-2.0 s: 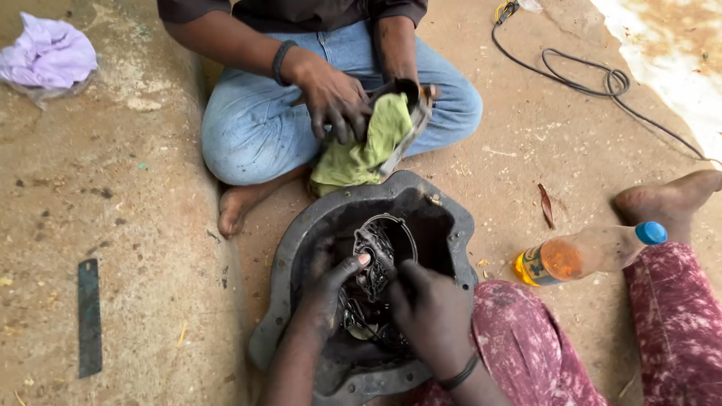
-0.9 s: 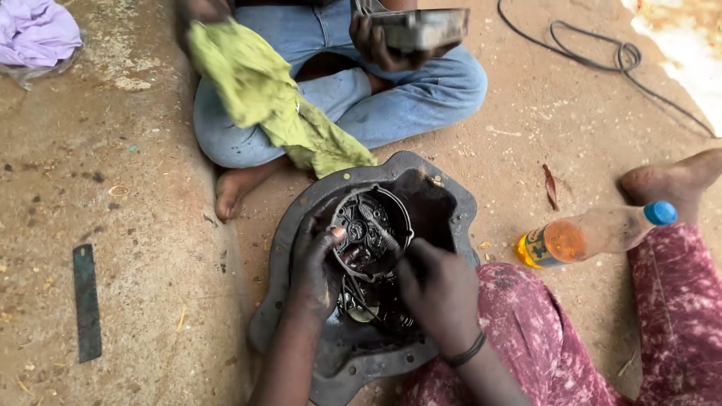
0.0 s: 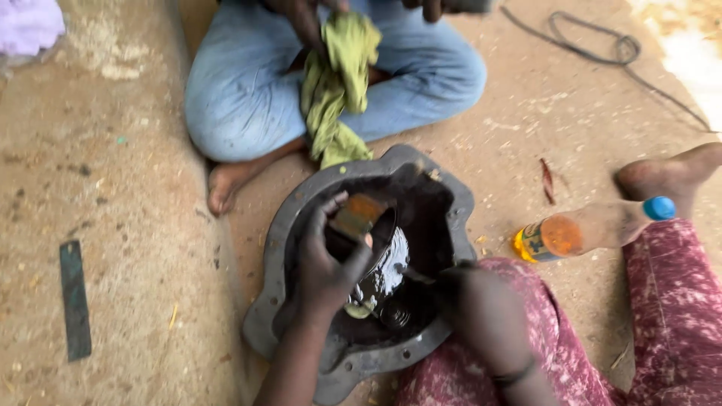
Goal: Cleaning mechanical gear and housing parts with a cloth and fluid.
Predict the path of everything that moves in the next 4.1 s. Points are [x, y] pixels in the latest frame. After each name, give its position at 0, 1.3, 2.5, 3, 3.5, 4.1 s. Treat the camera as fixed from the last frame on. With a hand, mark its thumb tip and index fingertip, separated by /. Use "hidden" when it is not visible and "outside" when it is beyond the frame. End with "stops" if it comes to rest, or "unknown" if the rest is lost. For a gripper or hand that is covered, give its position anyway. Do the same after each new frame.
round metal gear housing: [361, 229] [377, 230] [383, 226] [373, 223] [361, 227] [370, 231]
greasy toothbrush: [417, 276] [387, 259] [394, 242] [388, 258] [390, 256] [422, 275]
left hand: [368, 238]/[347, 198] [369, 234]/[356, 193] [372, 237]/[352, 193] [340, 217]/[340, 190] [333, 208]/[337, 200] [356, 214]/[346, 209]
right hand: [437, 291]/[439, 282] [410, 267]/[403, 283] [413, 269]/[416, 258] [401, 276]/[400, 274] [420, 287]/[417, 274] [453, 287]/[443, 271]

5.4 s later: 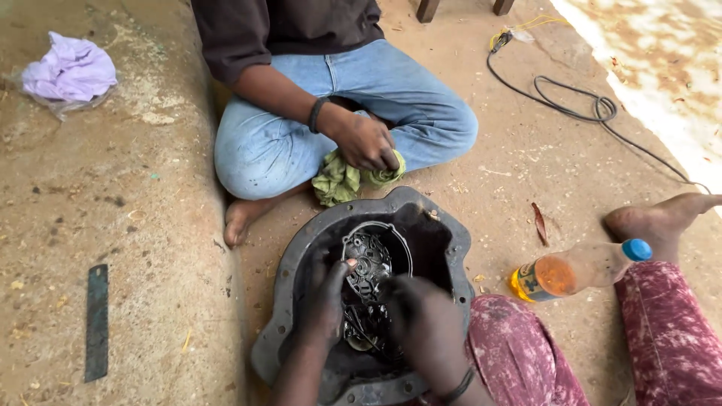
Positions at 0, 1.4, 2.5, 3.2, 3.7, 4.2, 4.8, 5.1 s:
greasy toothbrush: [381, 282] [385, 275] [381, 288] [390, 265] [371, 288] [399, 279] [397, 257] [386, 285]
left hand: [349, 262]/[342, 243] [360, 256]/[324, 246] [364, 257]/[336, 237] [363, 259]/[338, 238] [346, 255]/[334, 238] [357, 245]/[334, 232] [343, 243]/[348, 233] [344, 248]/[346, 237]
right hand: [391, 297]/[395, 279] [392, 297]/[392, 280] [395, 306]/[394, 280] [401, 301]/[406, 283] [373, 315]/[373, 288] [402, 299]/[405, 271] [414, 291]/[416, 271] [397, 307]/[396, 284]

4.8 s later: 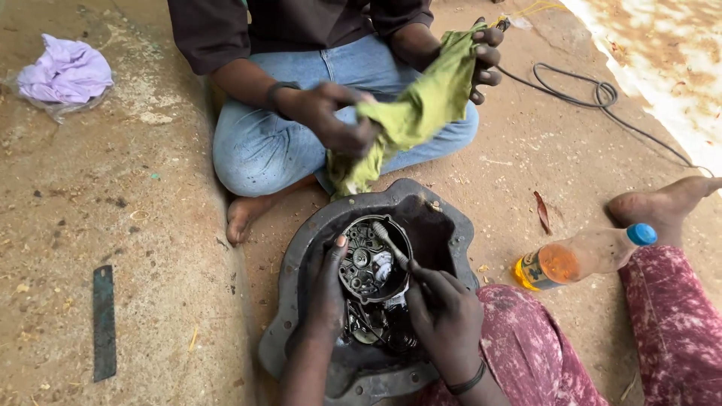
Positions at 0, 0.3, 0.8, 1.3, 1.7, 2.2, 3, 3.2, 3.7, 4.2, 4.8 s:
round metal gear housing: [373, 258] [373, 260] [363, 257] [359, 256] [366, 265] [372, 274] [356, 262] [350, 260] [370, 268] [377, 272] [353, 265]
greasy toothbrush: [395, 249] [384, 278] [423, 285] [437, 272] [395, 258] [398, 265] [406, 307] [398, 308] [369, 312] [385, 320] [379, 319]
left hand: [340, 237]/[345, 227] [342, 243]/[343, 232] [340, 251]/[326, 230] [330, 241]/[334, 232] [342, 245]/[342, 233] [351, 252]/[346, 239] [354, 250]/[335, 234] [340, 247]/[330, 238] [339, 249]/[340, 237] [352, 257]/[347, 242] [350, 251]/[328, 228]
right hand: [413, 283]/[414, 263] [396, 299]/[395, 277] [438, 301]/[443, 283] [473, 300]/[467, 289] [417, 295]/[415, 274] [424, 301]/[423, 283] [429, 334]/[421, 321] [433, 331]/[428, 316] [388, 326]/[380, 311] [428, 337]/[420, 327] [416, 354]/[405, 329]

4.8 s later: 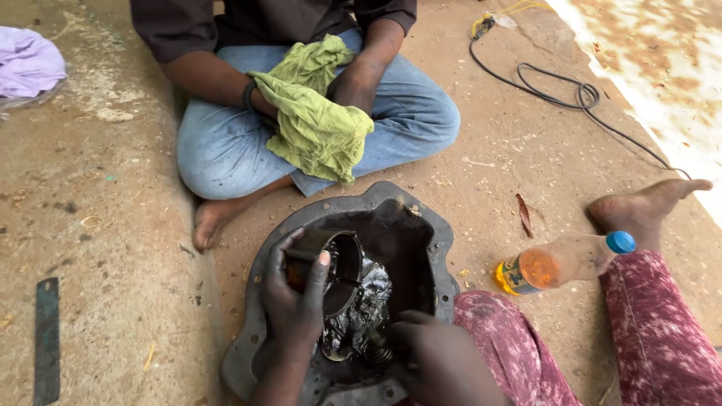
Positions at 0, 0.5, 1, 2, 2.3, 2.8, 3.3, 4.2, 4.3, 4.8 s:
round metal gear housing: [328, 272] [343, 280] [345, 276] [345, 277] [344, 275] [337, 275] [329, 272] [361, 286] [360, 284] [361, 276]
greasy toothbrush: [356, 328] [352, 327] [358, 331] [399, 274] [390, 281] [391, 313] [378, 312] [352, 310] [391, 281] [365, 304]
left hand: [324, 257]/[303, 232] [335, 263]/[323, 236] [348, 265]/[329, 237] [348, 269]/[331, 237] [344, 267]/[326, 236] [350, 269]/[324, 236] [327, 266]/[303, 235] [330, 257]/[338, 236] [328, 254]/[333, 234] [330, 250]/[336, 241]
right hand: [394, 363]/[384, 336] [381, 354]/[374, 342] [389, 356]/[390, 349] [414, 292]/[421, 282] [413, 306]/[424, 296] [397, 322]/[406, 313] [413, 318]/[408, 306] [365, 336]/[372, 326] [398, 302]/[406, 302] [372, 324]/[373, 311]

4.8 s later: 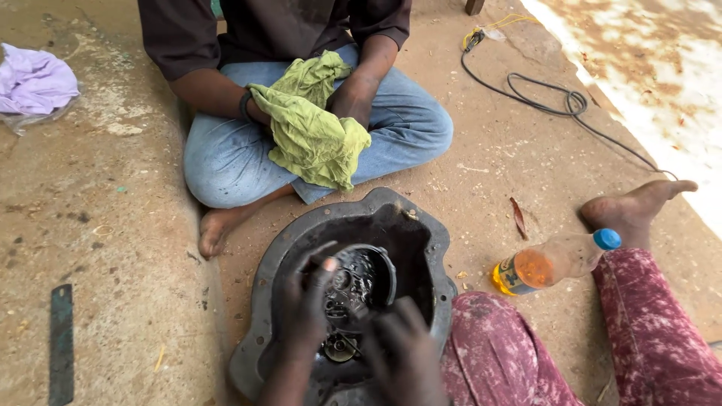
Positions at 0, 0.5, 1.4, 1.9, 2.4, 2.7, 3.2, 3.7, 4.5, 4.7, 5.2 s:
round metal gear housing: [357, 286] [355, 289] [366, 282] [350, 275] [340, 270] [341, 270] [352, 273] [356, 277] [332, 271] [336, 272] [355, 278]
greasy toothbrush: [361, 312] [382, 286] [387, 275] [353, 315] [371, 311] [385, 282] [381, 281] [368, 302] [386, 315] [381, 308] [366, 290]
left hand: [326, 262]/[332, 253] [328, 270]/[329, 261] [341, 265]/[325, 255] [331, 264]/[305, 249] [324, 263]/[300, 252] [321, 266]/[305, 256] [322, 266]/[308, 262] [331, 270]/[314, 269] [325, 272]/[307, 269] [326, 271]/[310, 271] [328, 271]/[317, 269]
right hand: [368, 332]/[368, 319] [392, 302]/[397, 301] [405, 302]/[409, 298] [374, 335]/[382, 332] [389, 337]/[389, 337] [418, 305]/[418, 298] [391, 294]/[399, 297] [376, 317]/[383, 313] [395, 350]/[392, 334] [407, 331]/[410, 321] [381, 302]/[385, 294]

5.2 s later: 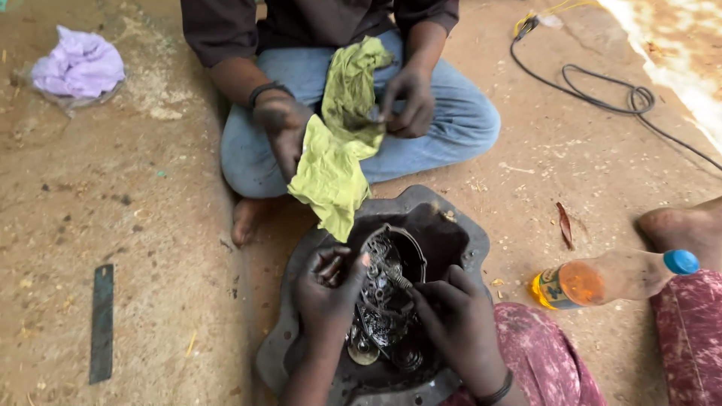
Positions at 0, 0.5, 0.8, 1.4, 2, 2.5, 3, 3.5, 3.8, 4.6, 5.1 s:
round metal gear housing: [389, 268] [391, 269] [385, 267] [378, 258] [390, 272] [389, 267] [386, 270] [379, 268] [380, 271] [374, 267] [372, 273]
greasy toothbrush: [400, 282] [405, 264] [392, 301] [428, 299] [411, 303] [427, 277] [420, 298] hidden hidden hidden [417, 316]
left hand: [363, 260]/[351, 256] [366, 261]/[350, 257] [366, 261]/[351, 257] [382, 274]/[367, 265] [396, 298]/[380, 253] [395, 290]/[379, 247] [391, 291]/[377, 249] [387, 292]/[362, 252] [379, 293]/[365, 249] [376, 288]/[370, 246] [376, 291]/[360, 251]
right hand: [416, 296]/[420, 288] [426, 292]/[430, 285] [410, 319]/[415, 306] [446, 317]/[446, 300] [426, 327]/[425, 308] [447, 309]/[446, 293] [424, 316]/[425, 302] [414, 329]/[412, 314] [427, 323]/[424, 305] [407, 346]/[404, 340] [435, 331]/[432, 316]

